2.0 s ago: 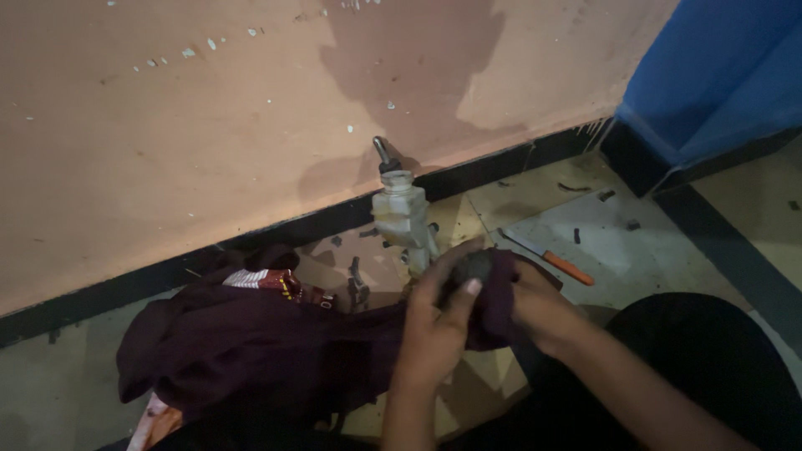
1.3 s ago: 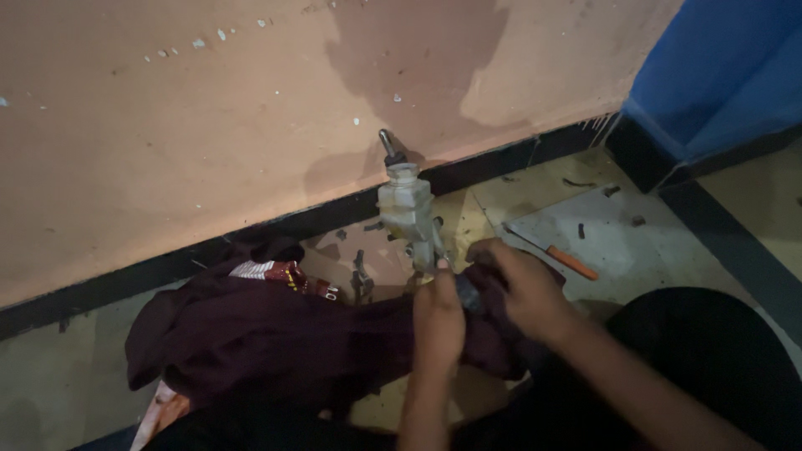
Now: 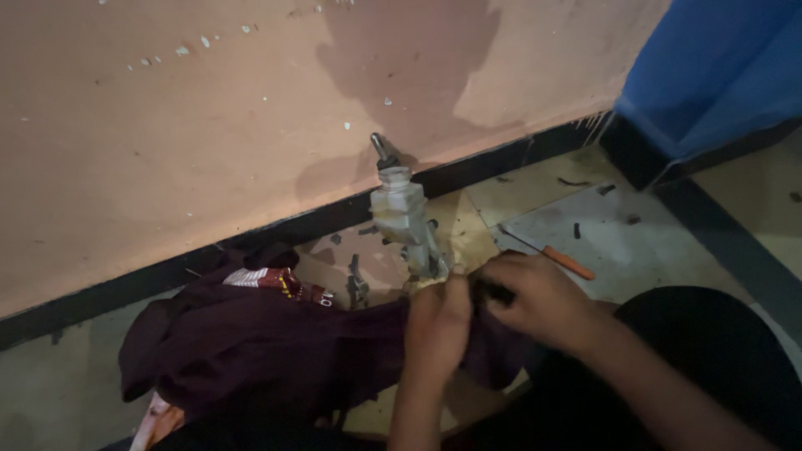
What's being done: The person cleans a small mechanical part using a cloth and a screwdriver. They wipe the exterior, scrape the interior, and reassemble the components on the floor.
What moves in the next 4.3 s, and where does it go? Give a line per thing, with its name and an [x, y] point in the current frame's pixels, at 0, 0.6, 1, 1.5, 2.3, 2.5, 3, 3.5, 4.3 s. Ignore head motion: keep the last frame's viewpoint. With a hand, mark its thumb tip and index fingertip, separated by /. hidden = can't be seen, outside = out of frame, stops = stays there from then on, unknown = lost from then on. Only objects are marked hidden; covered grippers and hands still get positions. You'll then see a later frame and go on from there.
round black reservoir cap: [474, 293] [481, 292] [474, 289] [464, 286] [464, 290] [452, 287] [426, 282] [439, 285] [434, 280]
left hand: [457, 266]/[473, 276] [470, 272]/[466, 290] [453, 265]/[468, 278] [481, 277]/[481, 291] [478, 272]/[479, 288] [472, 261]/[478, 281] [395, 255]/[426, 258] [407, 269]/[444, 269] [406, 272]/[413, 250]
right hand: [490, 305]/[487, 284] [483, 312]/[475, 300] [488, 322]/[479, 292] [499, 302]/[492, 273] [492, 303]/[494, 282] [500, 300]/[494, 273] [545, 225]/[523, 224] [500, 251]/[483, 260] [468, 289]/[462, 289]

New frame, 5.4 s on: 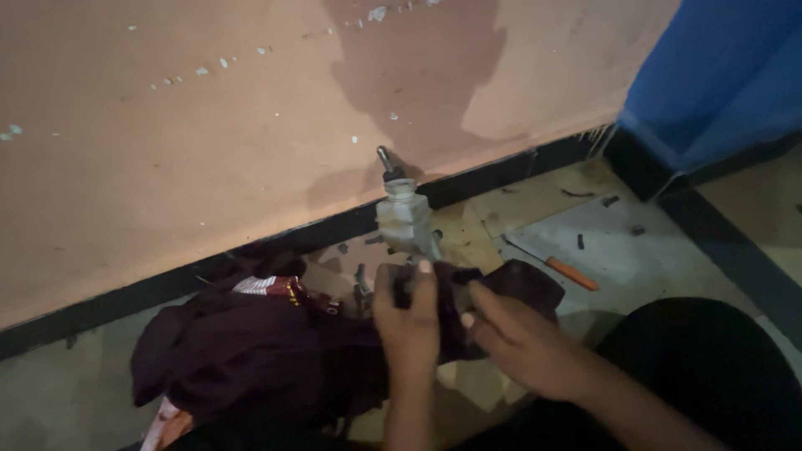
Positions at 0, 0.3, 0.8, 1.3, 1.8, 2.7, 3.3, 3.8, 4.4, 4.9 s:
round black reservoir cap: [406, 291] [400, 289] [403, 286] [418, 280] [419, 282] [430, 273] [430, 276] [434, 275] [443, 281] [445, 277]
left hand: [427, 271]/[421, 273] [417, 268]/[396, 258] [429, 266]/[399, 256] [443, 263]/[422, 256] [448, 262]/[431, 251] [389, 262]/[431, 248] [391, 263]/[429, 242] [411, 269]/[435, 252] [414, 274]/[439, 264] [409, 265]/[444, 250]
right hand: [465, 317]/[464, 319] [486, 294]/[466, 298] [481, 296]/[473, 296] [466, 321]/[468, 309] [496, 278]/[485, 282] [532, 242]/[526, 218] [519, 288]/[501, 225] [488, 308]/[468, 234] [489, 292]/[472, 227] [516, 243]/[507, 232]

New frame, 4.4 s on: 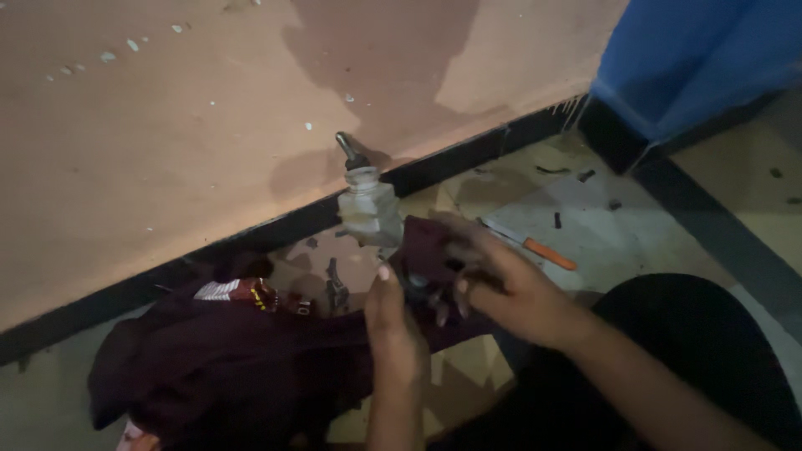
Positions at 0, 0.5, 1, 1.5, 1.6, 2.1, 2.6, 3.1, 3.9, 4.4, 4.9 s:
round black reservoir cap: [411, 276] [412, 273] [409, 283] [396, 305] [395, 307] [397, 287] [419, 287] [443, 288] [443, 258] [444, 267] [438, 257]
large maroon cloth: [291, 352] [284, 357] [284, 358] [278, 359] [277, 360] [272, 361] [275, 365] [279, 361] [283, 362] [278, 364] [284, 361]
left hand: [380, 271]/[408, 258] [371, 263]/[410, 244] [358, 267]/[402, 250] [352, 273]/[402, 268] [350, 275]/[405, 271] [351, 273]/[390, 259] [397, 274]/[417, 272] [443, 283]/[440, 252] [441, 271]/[415, 240] [458, 287]/[444, 236] [438, 261]/[413, 226]
right hand: [458, 287]/[437, 218] [486, 231]/[478, 220] [507, 227]/[500, 204] [510, 232]/[508, 210] [512, 228]/[510, 205] [462, 304]/[430, 260] [446, 315]/[409, 269] [464, 285]/[458, 230] [467, 274]/[467, 202] [468, 271]/[471, 204] [456, 261]/[468, 190]

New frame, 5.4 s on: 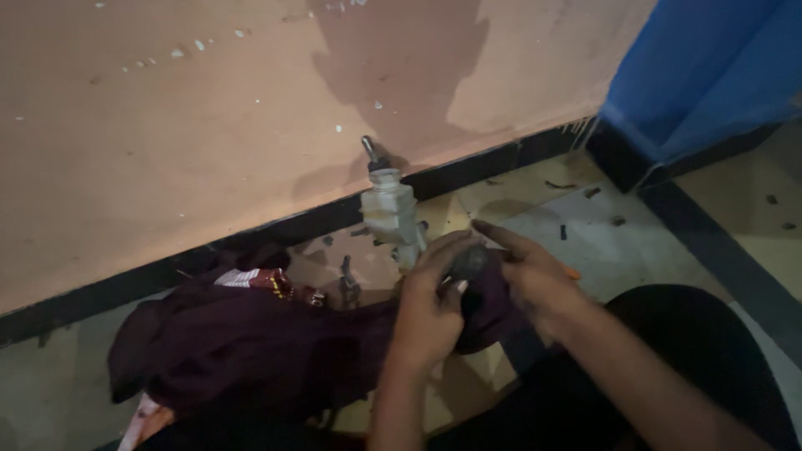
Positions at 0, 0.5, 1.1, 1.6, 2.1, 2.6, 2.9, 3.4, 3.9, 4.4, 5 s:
round black reservoir cap: [469, 263] [434, 272] [473, 260] [442, 266] [443, 278] [515, 240] [513, 225] [461, 243] [478, 247] [467, 244] [485, 252]
large maroon cloth: [306, 343] [310, 342] [313, 344] [310, 344] [314, 347] [321, 357] [320, 354] [307, 344] [311, 335] stops
left hand: [460, 289]/[477, 235] [441, 261]/[442, 266] [474, 261]/[463, 220] [416, 250]/[430, 228] [409, 259]/[439, 219] [533, 273]/[501, 193] [529, 254]/[495, 184] [483, 269]/[453, 220] [497, 270]/[467, 224] [484, 267]/[458, 223] [473, 287]/[478, 224]
right hand: [492, 264]/[479, 219] [461, 281]/[453, 217] [490, 268]/[484, 232] [518, 235]/[513, 220] [559, 208]/[532, 205] [596, 183]/[565, 173] [573, 196]/[531, 190] [544, 227]/[515, 228] [528, 225]/[505, 218] [500, 253]/[485, 237] [503, 254]/[496, 250]

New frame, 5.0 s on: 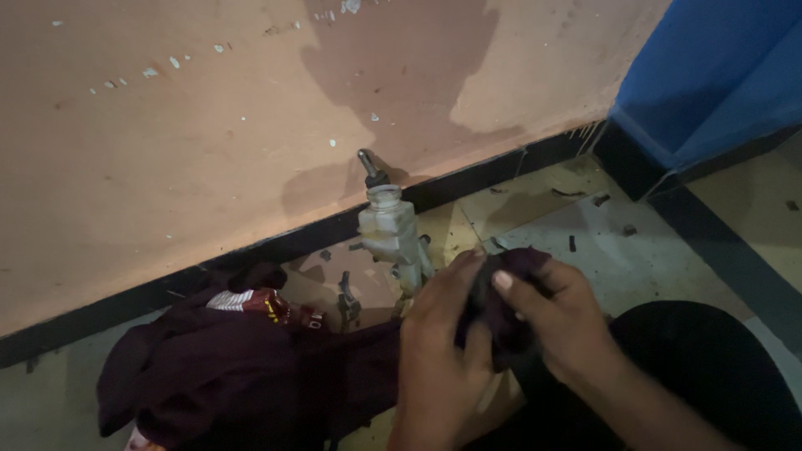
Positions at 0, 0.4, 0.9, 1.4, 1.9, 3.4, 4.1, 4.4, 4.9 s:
round black reservoir cap: [485, 286] [473, 274] [453, 267] [454, 270] [468, 277] [415, 278] [429, 276] [422, 281] [422, 274]
left hand: [473, 323]/[477, 256] [486, 305]/[464, 249] [467, 303]/[446, 242] [472, 303]/[448, 248] [487, 305]/[456, 250] [420, 306]/[400, 249] [429, 285]/[428, 248] [415, 285]/[420, 262] [427, 284]/[415, 252]
right hand: [505, 280]/[497, 275] [525, 264]/[507, 264] [523, 311]/[519, 278] [514, 323]/[513, 296] [604, 224]/[583, 230] [543, 257]/[522, 262] [503, 296]/[505, 289] [495, 326]/[486, 314] [490, 310]/[477, 287]

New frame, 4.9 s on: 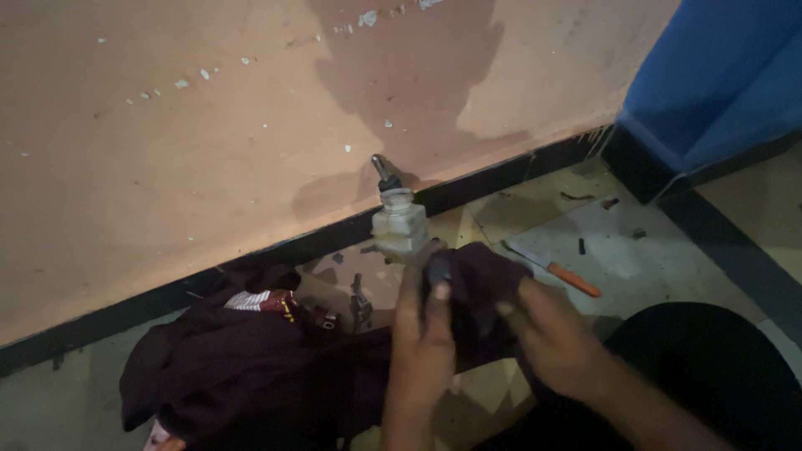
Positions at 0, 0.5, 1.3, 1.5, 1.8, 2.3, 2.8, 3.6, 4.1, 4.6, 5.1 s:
round black reservoir cap: [437, 272] [441, 271] [458, 272] [462, 274] [464, 275] [492, 290] [497, 290] [451, 277] [457, 233] [369, 175] [497, 219]
master cylinder with translucent white reservoir: [401, 229] [401, 229] [401, 229] [401, 229] [401, 229] [401, 229] [401, 229] [401, 229] [401, 229] [386, 224] [452, 243]
left hand: [442, 281]/[430, 251] [453, 288]/[441, 254] [468, 283]/[455, 246] [473, 287]/[462, 247] [475, 291]/[462, 246] [504, 306]/[494, 260] [507, 307]/[496, 263] [462, 288]/[436, 251] [468, 266]/[432, 193] [407, 232]/[356, 202] [442, 279]/[430, 213]
right hand: [503, 308]/[490, 285] [518, 297]/[501, 276] [571, 230]/[555, 230] [568, 233]/[553, 235] [525, 275]/[505, 272] [504, 295]/[496, 264] [501, 297]/[493, 266] [549, 281]/[545, 248] [457, 248]/[442, 231] [390, 188]/[358, 161] [472, 229]/[497, 217]

